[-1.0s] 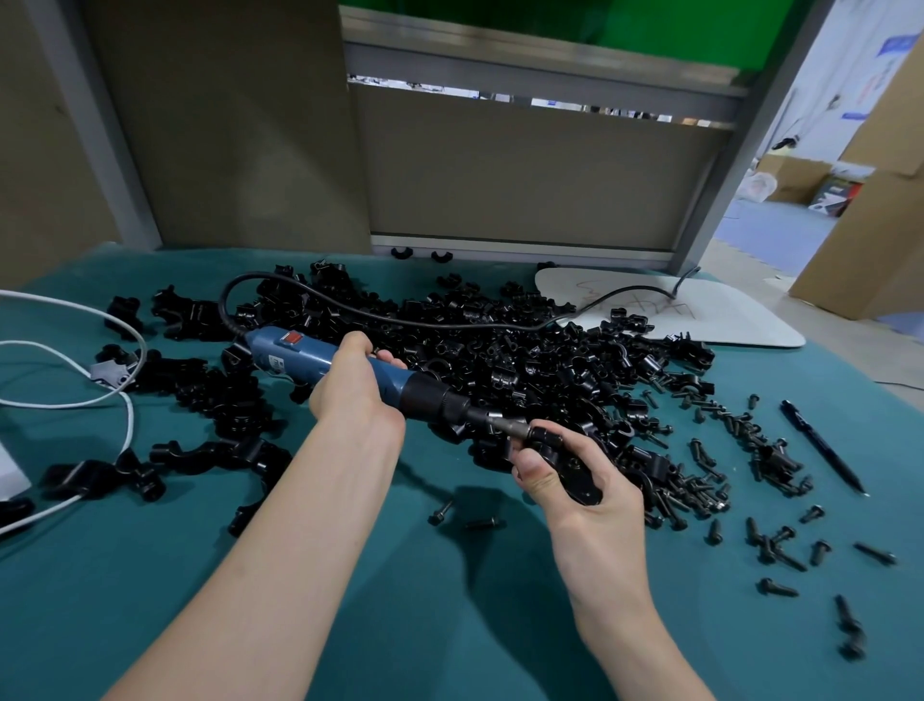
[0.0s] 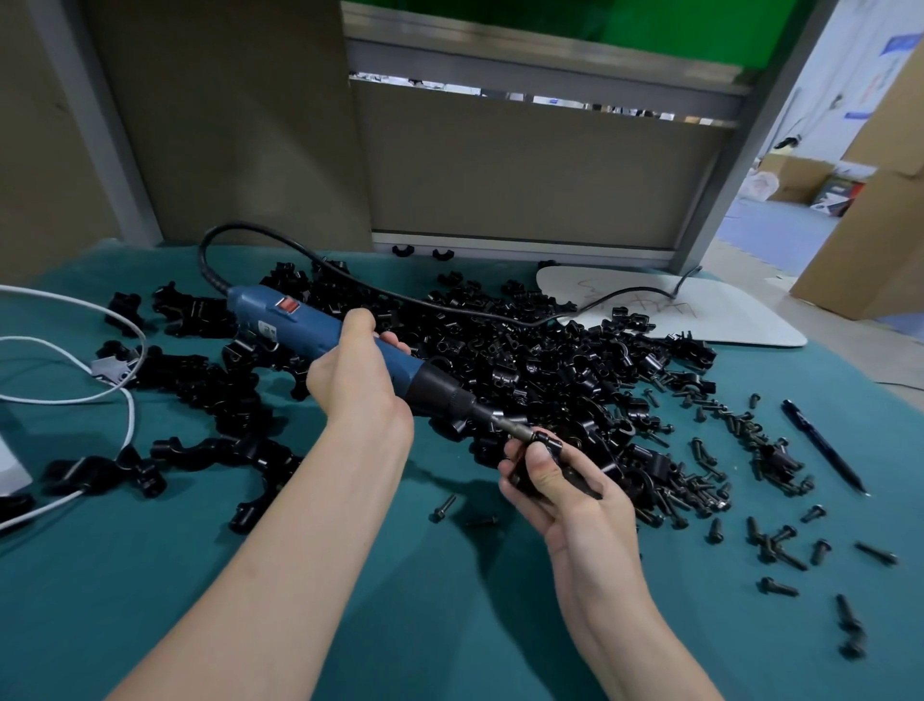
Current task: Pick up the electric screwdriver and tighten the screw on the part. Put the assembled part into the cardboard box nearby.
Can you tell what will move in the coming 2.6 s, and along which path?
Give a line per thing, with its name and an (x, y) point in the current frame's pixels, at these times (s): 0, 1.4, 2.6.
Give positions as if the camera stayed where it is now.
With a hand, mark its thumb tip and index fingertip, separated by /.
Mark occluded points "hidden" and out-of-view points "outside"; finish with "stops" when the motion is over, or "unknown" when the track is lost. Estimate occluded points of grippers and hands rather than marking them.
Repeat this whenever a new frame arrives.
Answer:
blue electric screwdriver: (378, 361) (349, 414) (349, 414)
black plastic clamp assembly: (552, 468) (542, 511) outside
left hand: (376, 324)/(368, 335) (443, 375)/(441, 356) outside
right hand: (528, 455)/(517, 445) (555, 452)/(529, 484) outside

